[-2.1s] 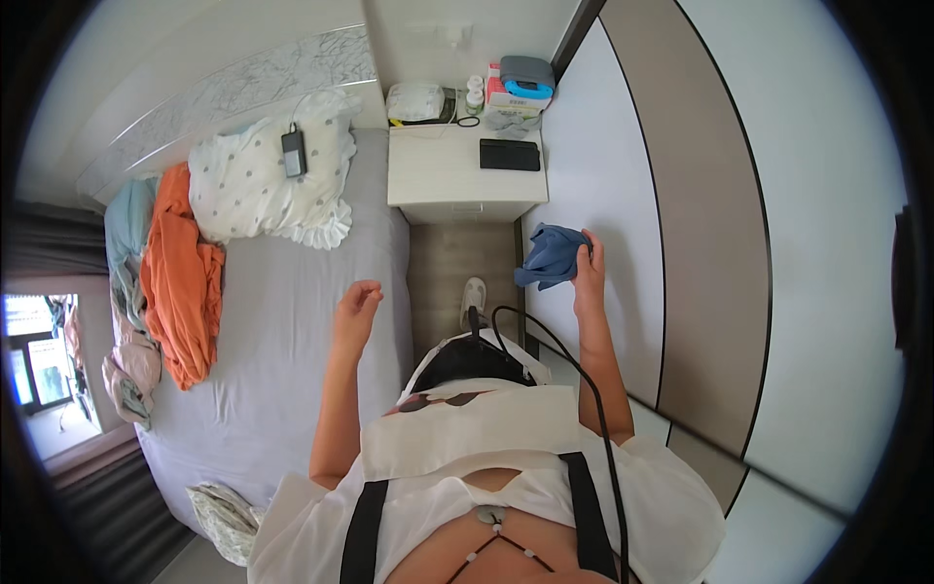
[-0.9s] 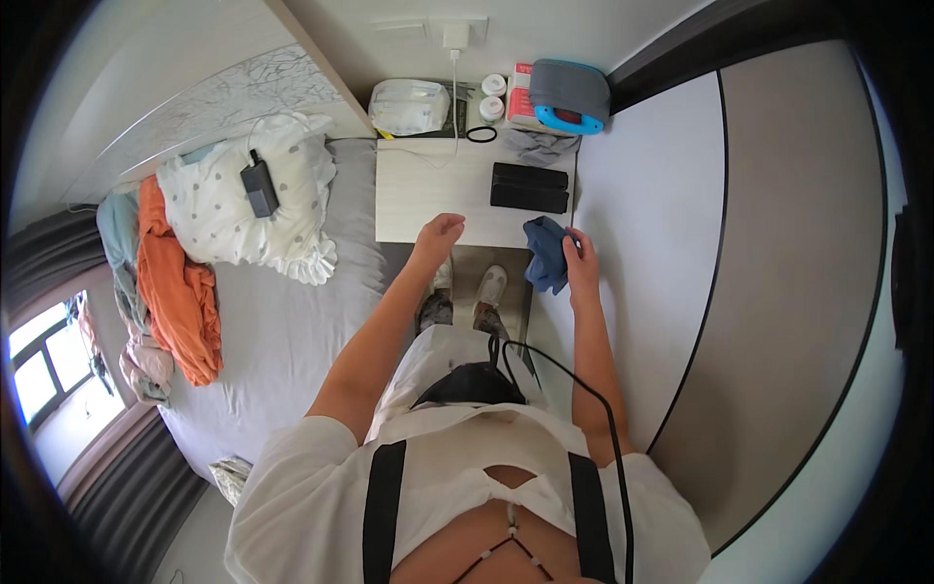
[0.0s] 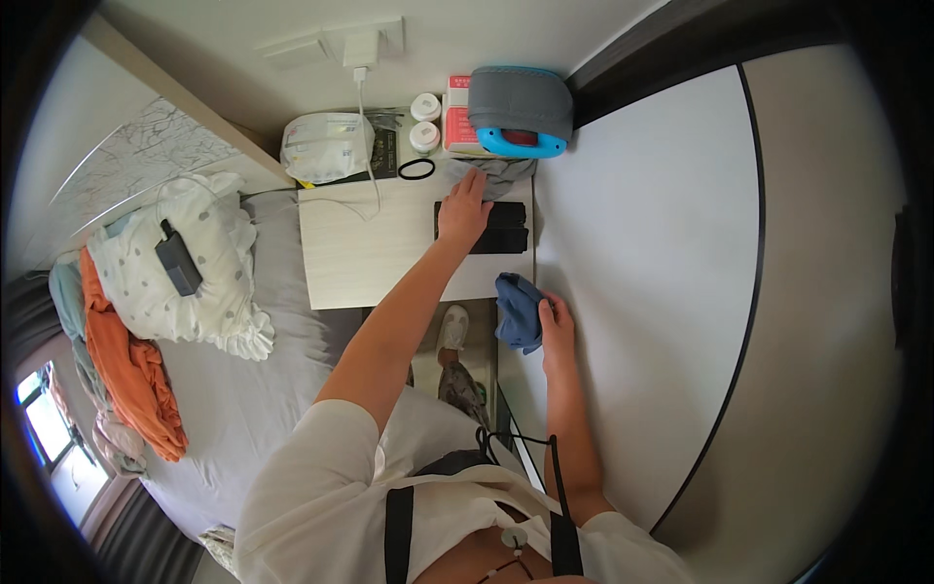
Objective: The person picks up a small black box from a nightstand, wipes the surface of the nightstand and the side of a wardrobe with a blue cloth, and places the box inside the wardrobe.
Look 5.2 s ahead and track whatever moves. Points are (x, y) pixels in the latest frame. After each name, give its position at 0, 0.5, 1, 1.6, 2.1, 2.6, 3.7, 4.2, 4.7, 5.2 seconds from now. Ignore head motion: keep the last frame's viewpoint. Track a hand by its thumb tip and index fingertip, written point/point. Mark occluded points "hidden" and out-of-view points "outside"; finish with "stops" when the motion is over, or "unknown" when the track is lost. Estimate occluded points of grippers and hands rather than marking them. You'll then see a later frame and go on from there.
blue cloth: (518, 311) (517, 297) (521, 297) (511, 224) (459, 187) (521, 215) (453, 254) (453, 254) (448, 219) (439, 201)
small black box: (492, 228) (492, 228) (480, 233) (412, 251) (358, 250) (368, 249) (348, 266) (349, 263) (345, 271) (342, 277)
light grey cloth: (496, 174) (488, 177) (408, 267) (384, 301) (362, 306) (367, 304) (346, 323) (344, 320) (341, 329) (341, 334)
black hair tie: (417, 169) (417, 169) (417, 169) (417, 169) (417, 169) (417, 169) (421, 190) (402, 161) (395, 146) (395, 146)
left hand: (489, 205)/(483, 177) (465, 198)/(462, 183) (436, 254)/(422, 227) (380, 280)/(375, 274) (337, 290)/(333, 289) (344, 289)/(339, 284) (325, 307)/(321, 304) (326, 304)/(323, 299) (323, 312)/(319, 309) (322, 320)/(317, 318)
right hand: (542, 301)/(540, 293) (542, 287)/(539, 279) (545, 286)/(544, 277) (520, 250)/(547, 224) (448, 220)/(447, 186) (517, 211)/(523, 181) (428, 185)/(429, 181) (406, 161)/(417, 161) (438, 248)/(445, 213) (442, 210)/(433, 181)

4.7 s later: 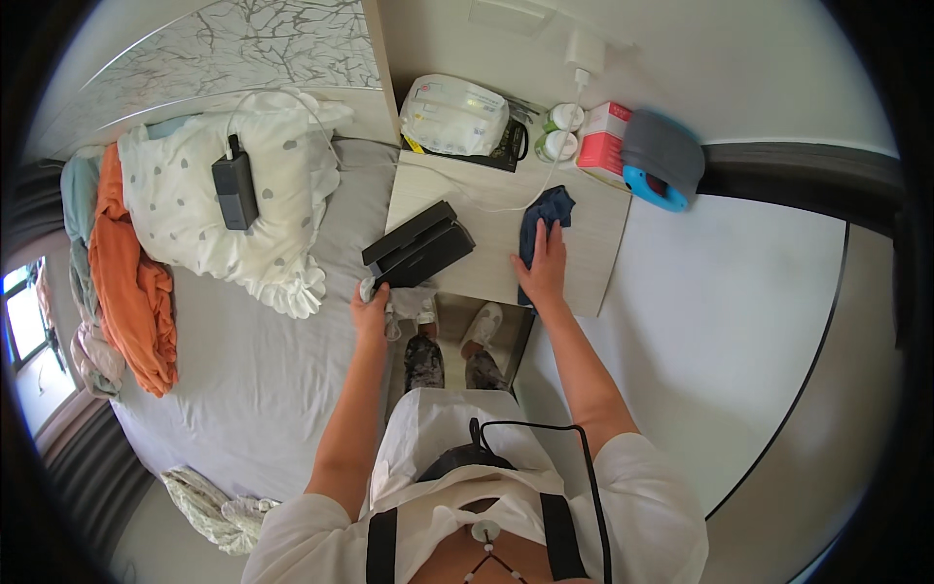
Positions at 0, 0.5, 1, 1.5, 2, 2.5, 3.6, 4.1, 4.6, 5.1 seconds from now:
blue cloth: (541, 226) (536, 205) (511, 218) (422, 188) (434, 237) (521, 244) (576, 240) (582, 293) (588, 257) (507, 225)
small black box: (419, 245) (415, 251) (396, 270) (377, 276) (361, 285) (385, 276) (431, 267) (457, 276) (439, 276) (403, 269)
light grey cloth: (400, 305) (399, 311) (383, 328) (373, 332) (367, 339) (377, 334) (410, 328) (429, 331) (414, 329) (395, 323)
left hand: (386, 283)/(381, 279) (384, 292)/(379, 288) (368, 313)/(364, 309) (352, 322)/(349, 318) (343, 331)/(340, 327) (360, 319)/(355, 314) (396, 308)/(390, 304) (420, 311)/(415, 305) (403, 312)/(398, 306) (374, 310)/(370, 306)
right hand: (522, 250)/(542, 220) (534, 214)/(537, 184) (513, 233)/(504, 205) (434, 200)/(415, 175) (414, 259)/(407, 232) (512, 258)/(510, 235) (580, 229)/(588, 213) (576, 307)/(586, 288) (613, 234)/(628, 218) (504, 234)/(486, 212)

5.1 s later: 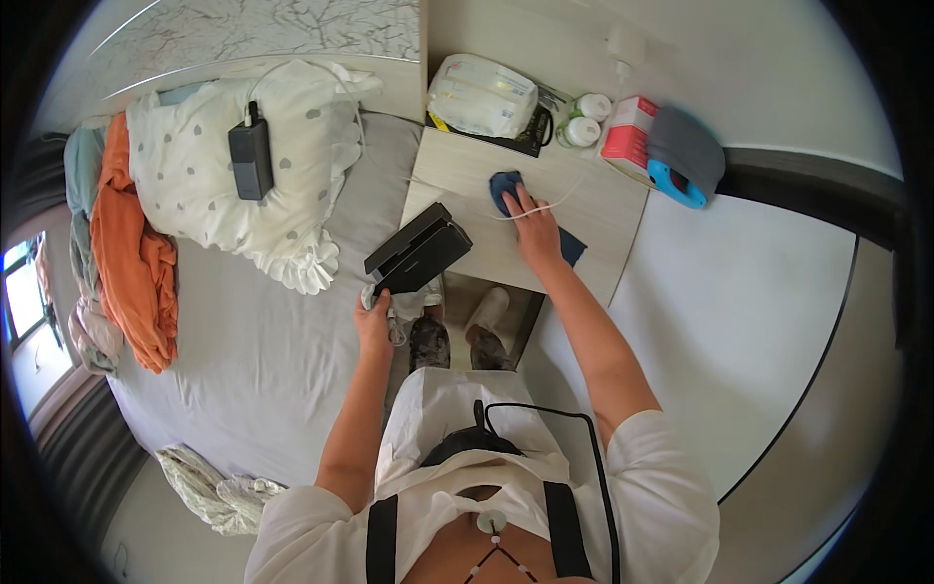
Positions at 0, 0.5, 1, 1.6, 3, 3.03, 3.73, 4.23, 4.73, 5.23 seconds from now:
blue cloth: (525, 212) (460, 160) (503, 216) (466, 247) (577, 229) stops
small black box: (417, 250) (391, 258) (372, 263) (373, 262) (615, 454) (610, 461) (537, 560) (515, 578) (517, 575) (502, 573)
light grey cloth: (407, 304) (389, 311) (379, 318) (380, 317) (526, 443) (527, 449) (517, 546) (506, 570) (504, 567) (464, 567)
wooden wardrobe drawer: hidden hidden hidden hidden hidden hidden (514, 574) (514, 574) (514, 574) (519, 550)
left hand: (386, 290)/(382, 285) (364, 301)/(360, 298) (351, 309)/(349, 307) (352, 308)/(347, 306) (568, 437)/(571, 416) (568, 444)/(572, 423) (532, 552)/(541, 540) (521, 574)/(525, 567) (518, 572)/(524, 563) (487, 569)/(490, 564)
right hand: (521, 220)/(505, 197) (452, 160)/(428, 141) (494, 231)/(489, 198) (463, 259)/(435, 238) (622, 492)/(634, 468) (614, 497)/(625, 475) (526, 583)/(542, 563) outside/(497, 579) (496, 563)/(501, 559) (517, 549)/(516, 544)

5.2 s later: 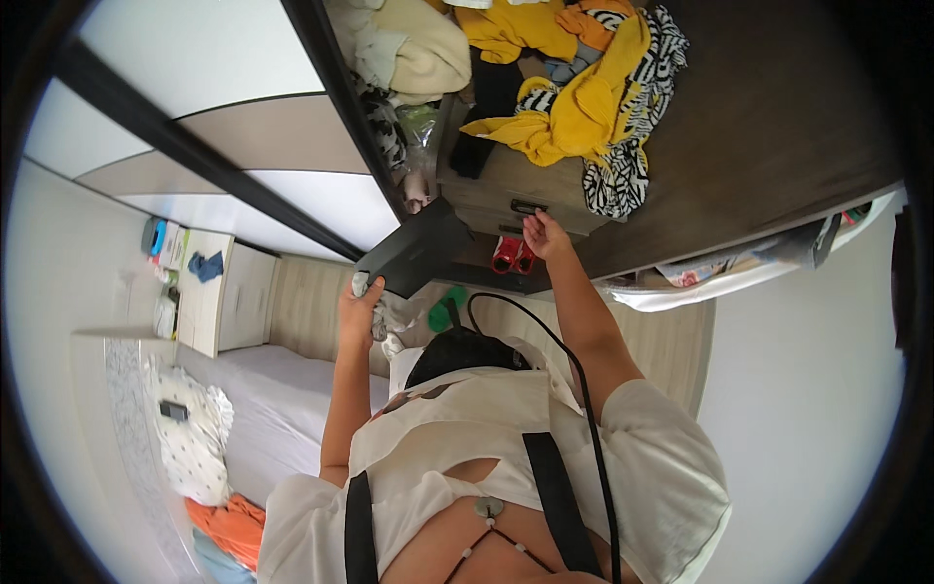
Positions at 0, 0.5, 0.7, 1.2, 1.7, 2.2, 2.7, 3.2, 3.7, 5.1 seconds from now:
small black box: (414, 248) (421, 262) (430, 266) (471, 272) (518, 225) (516, 224) (515, 221) (523, 221) (523, 221) (515, 209)
light grey cloth: (384, 312) (400, 328) (399, 327) (428, 316) (466, 277) (427, 264) (420, 252) (504, 250) (486, 268) (508, 246)
wooden wardrobe drawer: (525, 206) (525, 220) (524, 252) (520, 303) (516, 300) (516, 300) (516, 300) (516, 300) (516, 300) (521, 276)
left hand: (381, 278)/(380, 274) (390, 295)/(385, 289) (393, 297)/(389, 289) (430, 283)/(427, 279) (456, 213)/(448, 209) (385, 225)/(392, 223) (401, 228)/(395, 212) (480, 249)/(466, 215) (479, 280)/(470, 270) (483, 272)/(491, 251)
right hand: (537, 207)/(535, 210) (535, 226)/(528, 226) (531, 265)/(522, 265) (536, 321)/(527, 321) (565, 321)/(555, 324) (556, 248)/(549, 237) (531, 246)/(524, 220) (531, 270)/(527, 248) (501, 277)/(491, 268) (549, 228)/(549, 207)

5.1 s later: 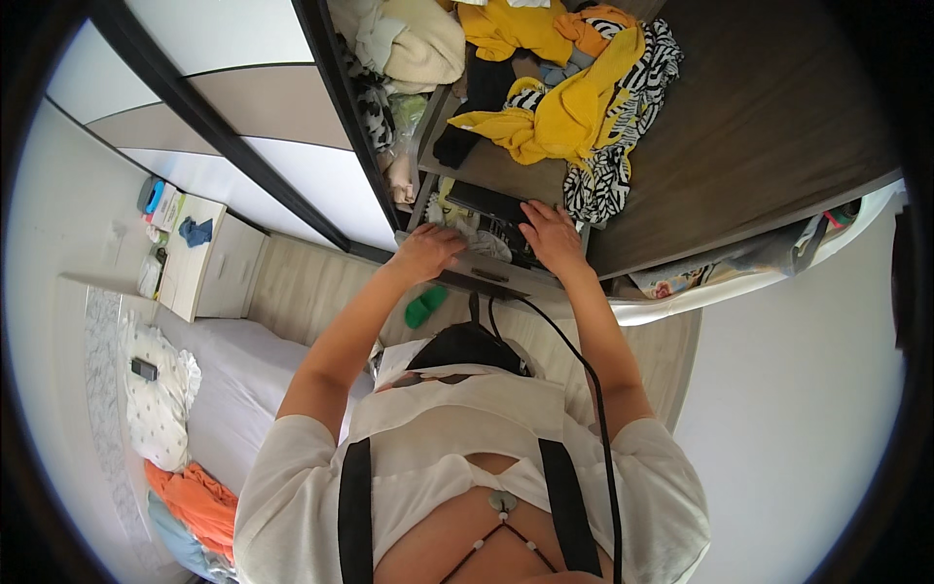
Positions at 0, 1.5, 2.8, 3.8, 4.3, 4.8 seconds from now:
blue cloth: (196, 231) (196, 231) (196, 231) (203, 247) (194, 249) (181, 280)
wooden wardrobe drawer: (490, 272) (507, 207) stops
left hand: (454, 264)/(464, 244) (259, 344)/(258, 342) (162, 320)/(161, 321) (182, 312)/(184, 312) (194, 289)/(184, 290) (186, 297)/(186, 297)
right hand: (524, 227)/(527, 207) (353, 234)/(351, 232) (202, 229)/(202, 226) (213, 257)/(198, 245) (203, 246)/(187, 244) (186, 280)/(175, 288)

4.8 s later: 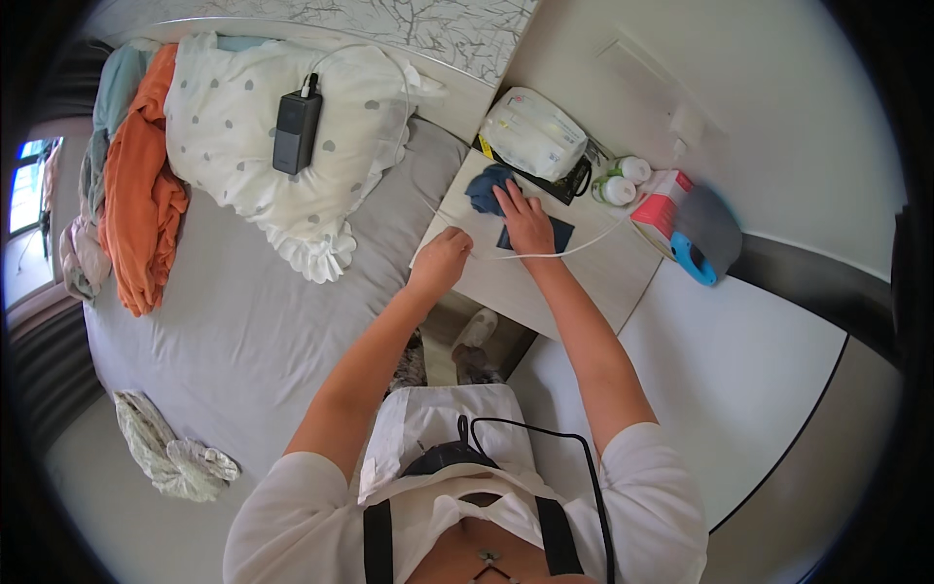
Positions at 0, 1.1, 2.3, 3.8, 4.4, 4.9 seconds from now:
blue cloth: (511, 204) (586, 246) (576, 495) (484, 583) (603, 407) (574, 276)
white charging cable: (467, 251) (460, 267) (536, 264) (487, 238) stops
left hand: (466, 252)/(467, 249) (459, 268)/(462, 261) (542, 330)/(558, 318) (497, 523)/(501, 514) (582, 382)/(592, 374) (540, 283)/(556, 273)
right hand: (509, 216)/(498, 188) (604, 265)/(593, 237) (569, 499)/(591, 491) (516, 575)/(519, 567) (585, 485)/(590, 465) (564, 390)/(571, 375)

